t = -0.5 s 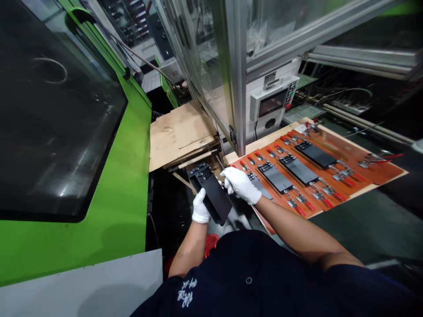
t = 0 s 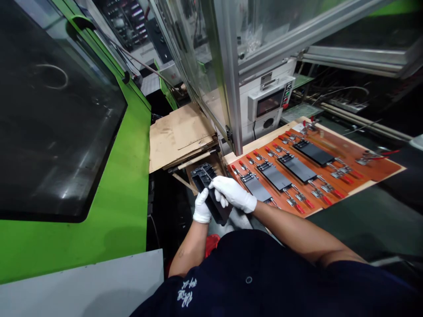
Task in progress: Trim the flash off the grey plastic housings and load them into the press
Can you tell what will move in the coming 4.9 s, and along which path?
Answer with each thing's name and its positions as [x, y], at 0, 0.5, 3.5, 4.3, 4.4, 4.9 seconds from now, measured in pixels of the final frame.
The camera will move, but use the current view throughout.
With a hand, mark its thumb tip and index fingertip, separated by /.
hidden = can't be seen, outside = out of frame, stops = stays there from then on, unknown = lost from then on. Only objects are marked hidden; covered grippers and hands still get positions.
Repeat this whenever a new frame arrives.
dark grey plastic housing: [211, 194] [213, 195] hidden hidden [201, 195] [204, 198]
small trimming knife: [210, 185] hidden [225, 179] [230, 190] [231, 191] [241, 211]
left hand: [207, 189]/[216, 196] [208, 189]/[213, 187] unknown
right hand: [214, 181]/[212, 187] [219, 184]/[216, 184] [229, 183]/[229, 191] [236, 192]/[233, 198] [238, 196]/[234, 204] [247, 215]/[241, 222]

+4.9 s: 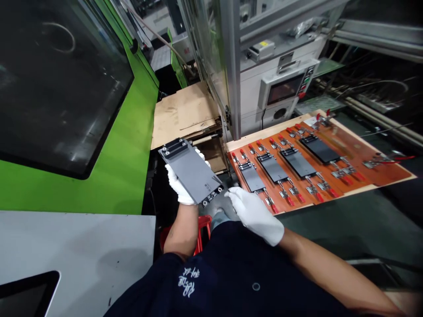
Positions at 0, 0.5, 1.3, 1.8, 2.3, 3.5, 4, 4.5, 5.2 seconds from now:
dark grey plastic housing: [192, 172] [198, 160] [192, 147] [195, 150] [198, 150] [168, 162] [149, 158] [168, 159] [202, 164]
small trimming knife: [225, 188] [234, 180] [226, 172] [230, 174] [224, 181] [240, 175] hidden hidden hidden
left hand: [166, 162]/[189, 147] [170, 150]/[198, 135] [165, 138]/[192, 122] [169, 143]/[193, 125] [170, 143]/[197, 127] [150, 157]/[164, 149] [135, 154]/[146, 148] [149, 155]/[165, 147] [188, 154]/[204, 152]
right hand: [230, 192]/[224, 199] [240, 186]/[232, 193] [232, 178]/[223, 180] [237, 177]/[230, 181] [235, 186]/[226, 192] [242, 178]/[240, 181] unknown

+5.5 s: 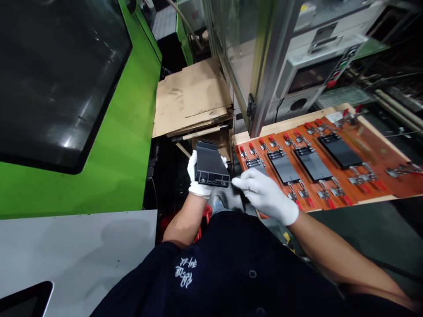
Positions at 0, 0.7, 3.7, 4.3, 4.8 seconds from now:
dark grey plastic housing: [212, 163] [214, 162] [210, 164] [190, 156] [179, 154]
thin metal deburring tool: [231, 181] [234, 181] [217, 177] [230, 182] [225, 180]
right hand: [242, 185]/[233, 188] [245, 185]/[233, 187] [232, 181]/[217, 181] [247, 191]/[232, 186] [237, 188]/[231, 195]

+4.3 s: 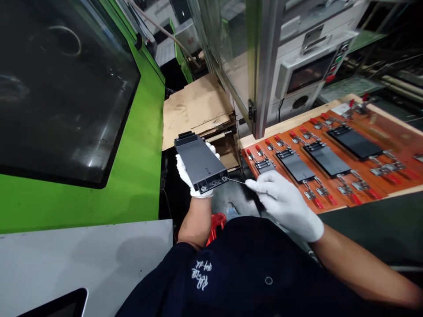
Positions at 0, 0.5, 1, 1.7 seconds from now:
dark grey plastic housing: [200, 162] [190, 159] [192, 156] [192, 154]
left hand: [178, 155]/[200, 141] [165, 156]/[188, 136] [169, 153]/[188, 132] [171, 152]/[189, 129]
right hand: [259, 189]/[243, 185] [249, 187]/[243, 195] [252, 185]/[243, 190] [249, 192]/[242, 200]

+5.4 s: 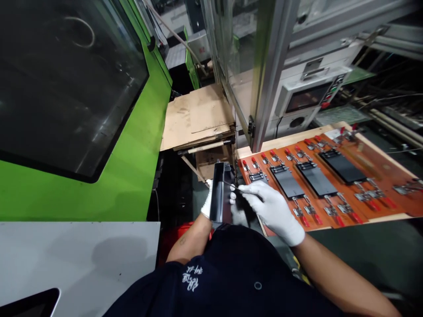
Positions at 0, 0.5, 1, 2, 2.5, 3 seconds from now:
dark grey plastic housing: hidden [222, 193] [210, 191] [223, 182] [225, 162] [221, 163]
thin metal deburring tool: [234, 186] [224, 203] hidden hidden hidden hidden
right hand: [246, 193]/[236, 190] [233, 202]/[235, 211] [241, 164]/[237, 161] [234, 178]/[233, 182] [234, 180]/[230, 184] unknown

